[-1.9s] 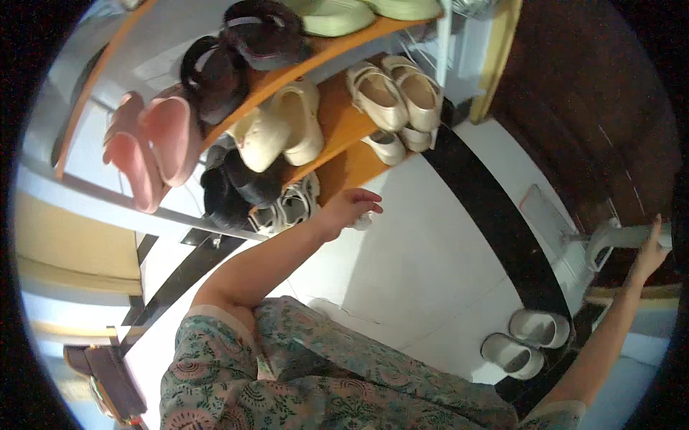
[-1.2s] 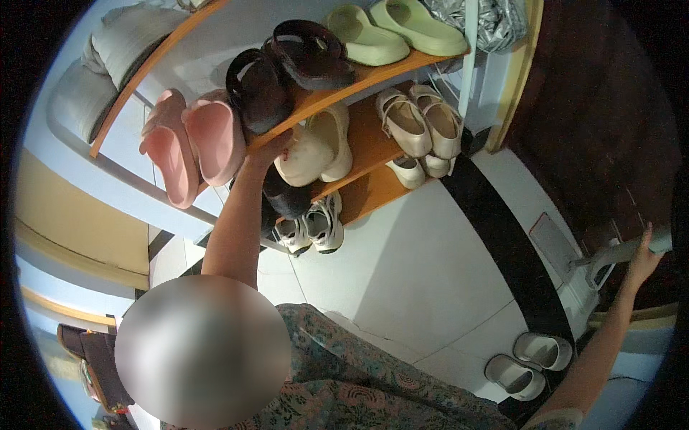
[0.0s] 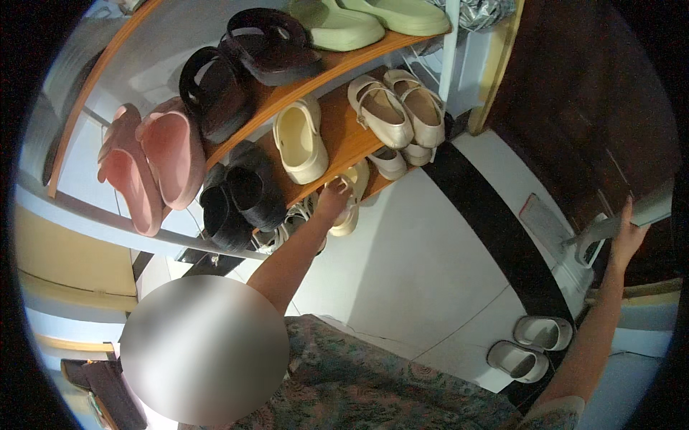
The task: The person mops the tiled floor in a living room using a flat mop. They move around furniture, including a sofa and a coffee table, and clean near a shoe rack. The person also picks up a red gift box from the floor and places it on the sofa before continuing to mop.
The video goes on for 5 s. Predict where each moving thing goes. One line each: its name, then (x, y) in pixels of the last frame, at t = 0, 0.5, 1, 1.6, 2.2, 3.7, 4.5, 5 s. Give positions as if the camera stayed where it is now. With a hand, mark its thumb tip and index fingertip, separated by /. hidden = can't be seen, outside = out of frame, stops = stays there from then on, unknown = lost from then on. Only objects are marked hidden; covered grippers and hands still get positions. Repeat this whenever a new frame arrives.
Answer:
flat mop with steel handle: (603, 228) (624, 191) (459, 124) (461, 119) (422, 177) (362, 279) (367, 260) (372, 265)
cream clog: (347, 202) (365, 196) stops
cream clog: (300, 140) (300, 140) (302, 136) (323, 153) (344, 224) (327, 201) stops
pair of black clogs: (243, 197) (243, 197) (243, 197) (243, 197) (243, 197) (243, 197) (250, 195) (316, 143)
left hand: (355, 193)/(347, 186) (373, 189)/(372, 180) (312, 147)/(303, 135) (332, 145)/(320, 134) (355, 218)/(345, 207) (331, 213)/(332, 205) (245, 199)/(231, 180) (320, 130)/(309, 114)
right hand: (630, 200)/(645, 198) (605, 186)/(621, 185) (534, 214)/(552, 190) (535, 214)/(554, 189) (521, 230)/(535, 208) (479, 264)/(484, 249) (482, 256)/(490, 241) (491, 260)/(498, 245)

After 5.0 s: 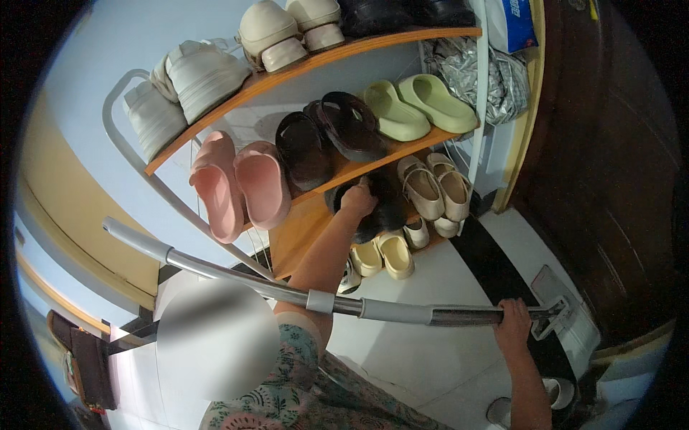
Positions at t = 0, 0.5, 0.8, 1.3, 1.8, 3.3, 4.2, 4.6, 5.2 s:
flat mop with steel handle: (396, 313) (397, 285) (468, 293) (491, 291) (524, 287) (531, 230) (500, 243) (501, 223) (486, 213)
gray slide slipper: (558, 392) (558, 392) (558, 392) (558, 392) (545, 385) (466, 343) (459, 341) (440, 317) (356, 285)
gray slide slipper: (500, 412) (500, 412) (500, 412) (500, 412) (512, 412) (420, 321) (430, 326) (396, 320) (316, 297)
left hand: (372, 197)/(363, 182) (429, 305)/(450, 257) (438, 303)/(447, 284) (463, 293)/(468, 277) (491, 277)/(491, 263) (448, 320)/(452, 303) (441, 355)/(449, 350) (424, 336)/(414, 312) (342, 304)/(334, 287)
right hand: (497, 318)/(504, 304) (502, 301)/(508, 288) (507, 303)/(515, 289) (517, 308)/(530, 285) (533, 415)/(542, 399) (535, 261)/(556, 236) (516, 275)/(535, 249) (534, 276)/(551, 247) (531, 271)/(548, 247)

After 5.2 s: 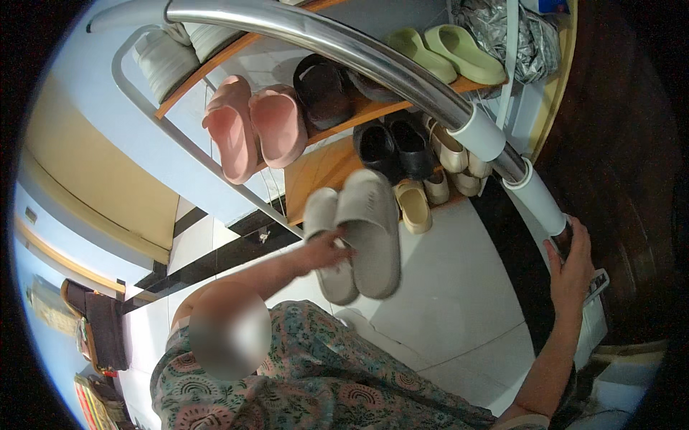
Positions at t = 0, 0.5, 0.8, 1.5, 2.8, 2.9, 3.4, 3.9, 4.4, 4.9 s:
flat mop with steel handle: (511, 170) (489, 189) (483, 196) (502, 217) (493, 192) (490, 188) (478, 200) (487, 208) (487, 208) (496, 219)
gray slide slipper: (370, 233) (418, 314) stops
gray slide slipper: (328, 245) (384, 286) stops
crumpled white tissue: (394, 295) (384, 292) (350, 210) hidden hidden hidden (267, 229) (307, 192) (319, 203) hidden
left hand: (354, 253)/(347, 236) (395, 288)/(404, 283) (340, 205)/(354, 191) (353, 143)/(350, 137) (300, 207)/(296, 202) (300, 211)/(298, 207) (296, 215)/(298, 213) (306, 191)/(313, 185) (316, 213)/(322, 200) (316, 168)/(315, 163)
right hand: (553, 239)/(573, 217) (538, 254)/(555, 224) (532, 251)/(547, 225) (543, 255)/(555, 228) (542, 257)/(556, 227) (542, 256)/(556, 225) (533, 259)/(547, 228) stops

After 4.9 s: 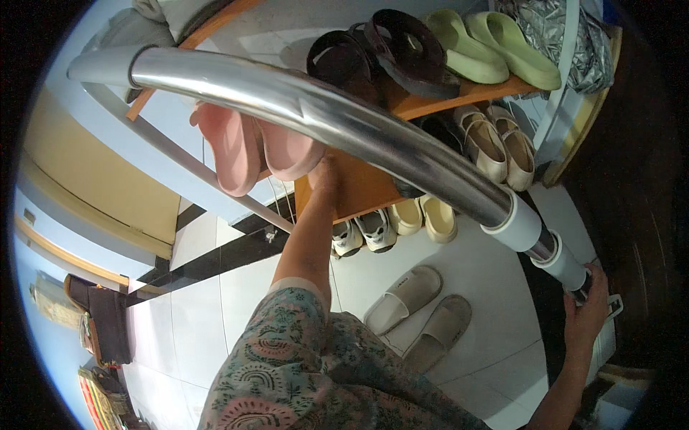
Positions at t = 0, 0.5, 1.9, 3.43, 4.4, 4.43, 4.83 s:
flat mop with steel handle: (536, 243) (538, 258) (548, 231) (590, 242) (537, 246) (527, 245) (572, 306)
gray slide slipper: (438, 333) (438, 333) (438, 333) (338, 237) (373, 192) (378, 181) (378, 181)
gray slide slipper: (403, 300) (403, 300) (404, 297) (380, 201) (324, 202) (334, 204) (326, 200)
crumpled white tissue: hidden hidden (401, 314) hidden hidden hidden (347, 268)
left hand: (333, 165)/(332, 158) (334, 174)/(338, 168) (406, 328)/(401, 311) (335, 217)/(342, 197) (351, 179)/(349, 173) (365, 186)/(364, 179) (195, 201)/(315, 53)
right hand: (573, 294)/(589, 264) (571, 299)/(588, 270) (573, 298)/(593, 270) (596, 309)/(620, 285) (579, 317)/(606, 288) (578, 318)/(604, 289) (558, 313)/(589, 287)

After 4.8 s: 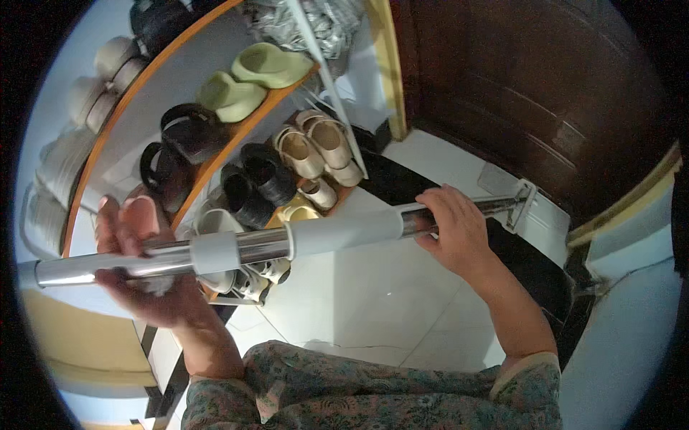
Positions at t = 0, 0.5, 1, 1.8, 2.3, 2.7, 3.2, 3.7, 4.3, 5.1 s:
flat mop with steel handle: (350, 230) (405, 167) hidden hidden hidden hidden hidden hidden hidden hidden
crumpled white tissue: (156, 285) (82, 244) hidden hidden hidden hidden hidden hidden hidden hidden
left hand: (93, 273)/(106, 210) (46, 240)/(68, 141) unknown
right hand: (420, 236)/(423, 196) (438, 199)/(446, 162) (438, 138)/(471, 60) (150, 246)/(181, 192) (525, 203)/(529, 175) (601, 225)/(610, 185) (615, 367)/(639, 324) unknown

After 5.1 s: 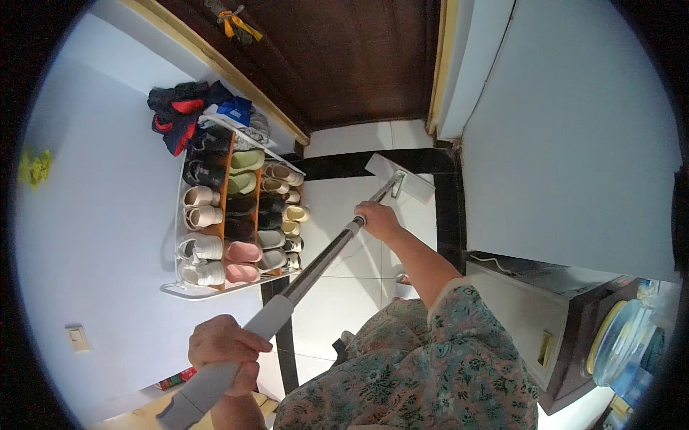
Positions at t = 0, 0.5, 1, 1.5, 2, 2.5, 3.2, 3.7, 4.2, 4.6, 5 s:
flat mop with steel handle: (352, 228) (382, 242) (321, 389) (315, 428) (313, 368) outside outside (399, 387) outside outside outside
left hand: (260, 357)/(250, 354) (349, 351)/(347, 353) outside outside outside outside outside outside outside unknown
right hand: (365, 220)/(361, 213) (389, 231)/(387, 213) (335, 366)/(331, 359) (331, 401)/(328, 397) (331, 317)/(328, 317) (355, 427)/(353, 426) (369, 426)/(368, 425) (405, 339)/(400, 327) outside outside outside

